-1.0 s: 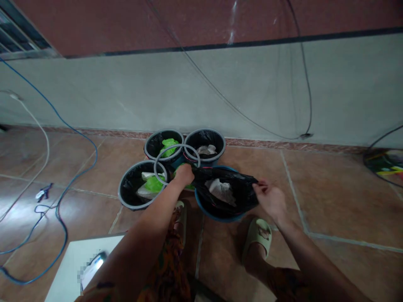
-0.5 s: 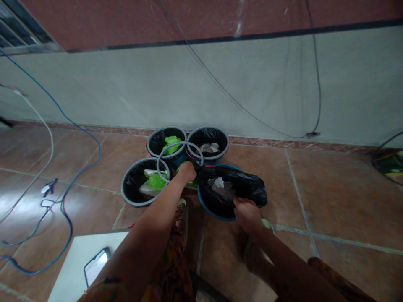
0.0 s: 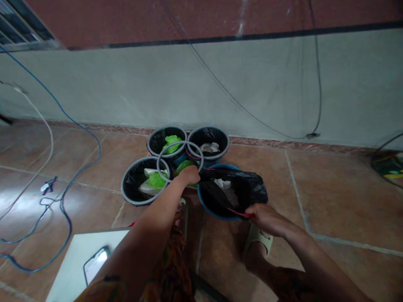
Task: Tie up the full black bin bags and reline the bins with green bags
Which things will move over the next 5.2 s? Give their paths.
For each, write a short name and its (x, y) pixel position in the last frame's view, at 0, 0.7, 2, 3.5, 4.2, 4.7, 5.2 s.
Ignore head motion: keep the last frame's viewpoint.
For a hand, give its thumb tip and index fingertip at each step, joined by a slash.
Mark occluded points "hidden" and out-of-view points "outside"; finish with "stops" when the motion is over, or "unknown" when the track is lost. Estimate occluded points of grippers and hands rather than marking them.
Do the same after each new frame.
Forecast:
black bin bag with red drawstring: (230, 190) (232, 194) (228, 191) (235, 187) (228, 195) (232, 195) (228, 203)
left hand: (196, 179)/(196, 178) (205, 171)/(207, 169) (194, 171)/(195, 170) (218, 170)/(218, 168) (228, 170)/(232, 174) (227, 162)/(228, 162) (243, 171)/(244, 171)
right hand: (253, 221)/(248, 225) (256, 190)/(255, 191) (255, 164)/(251, 164) (241, 202)/(234, 205) (241, 198)/(234, 200) (260, 170)/(254, 171) (229, 175)/(227, 180)

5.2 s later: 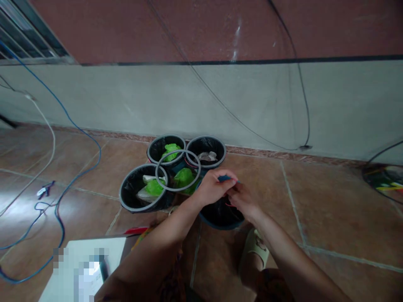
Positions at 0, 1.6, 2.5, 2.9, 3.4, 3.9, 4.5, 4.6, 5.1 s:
right hand: (223, 184)/(221, 189) (242, 195)/(236, 188) (248, 180)/(245, 171) (243, 185)/(237, 176) (232, 196)/(236, 205) (233, 195)/(231, 193) (232, 193)/(229, 192) (232, 192)/(230, 192) (239, 190)/(236, 193)

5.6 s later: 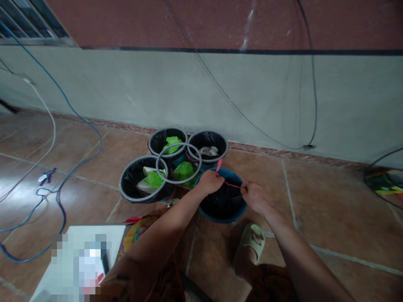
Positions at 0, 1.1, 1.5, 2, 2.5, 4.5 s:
black bin bag with red drawstring: (224, 200) (223, 206) (223, 205) (223, 204) (223, 208) (220, 209)
left hand: (221, 181)/(221, 185) (230, 187)/(232, 192) (228, 187)/(230, 190) (228, 187)/(229, 186) (229, 184)/(235, 184) (222, 196)/(222, 190)
right hand: (244, 189)/(241, 192) (238, 184)/(230, 176) (234, 188)/(229, 189) (232, 190)/(231, 194) (234, 185)/(227, 184) (223, 192)/(221, 194)

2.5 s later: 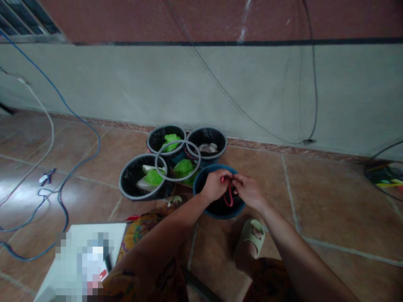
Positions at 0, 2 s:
left hand: (228, 180)/(234, 181) (222, 193)/(221, 187)
right hand: (234, 181)/(226, 180) (223, 188)/(221, 190)

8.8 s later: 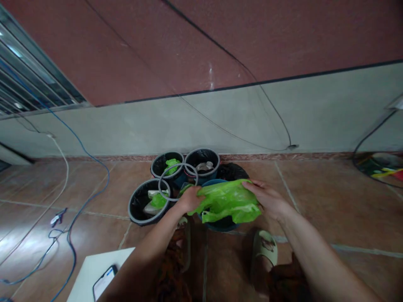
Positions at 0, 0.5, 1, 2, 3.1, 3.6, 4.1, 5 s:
green plastic bag: (227, 201) (225, 203) (243, 203) (235, 210) (214, 205) (214, 206) (218, 204) (223, 205)
left hand: (204, 199)/(205, 197) (200, 187)/(200, 190) (194, 197)/(194, 196) (229, 217)/(232, 220) (197, 190)/(193, 190) (208, 197)/(205, 197) (213, 198)/(207, 191) (211, 183)/(211, 183)
right hand: (240, 183)/(237, 187) (255, 207)/(254, 208) (284, 182)/(280, 181) (264, 194)/(262, 196) unknown

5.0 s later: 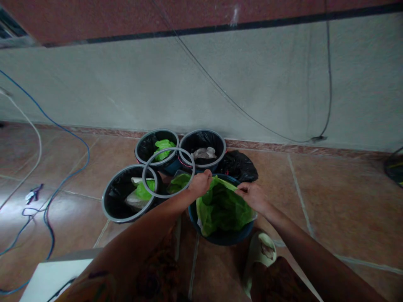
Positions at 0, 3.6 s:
left hand: (211, 179)/(211, 178) (186, 208)/(187, 211)
right hand: (236, 191)/(236, 192) (254, 203)/(254, 208)

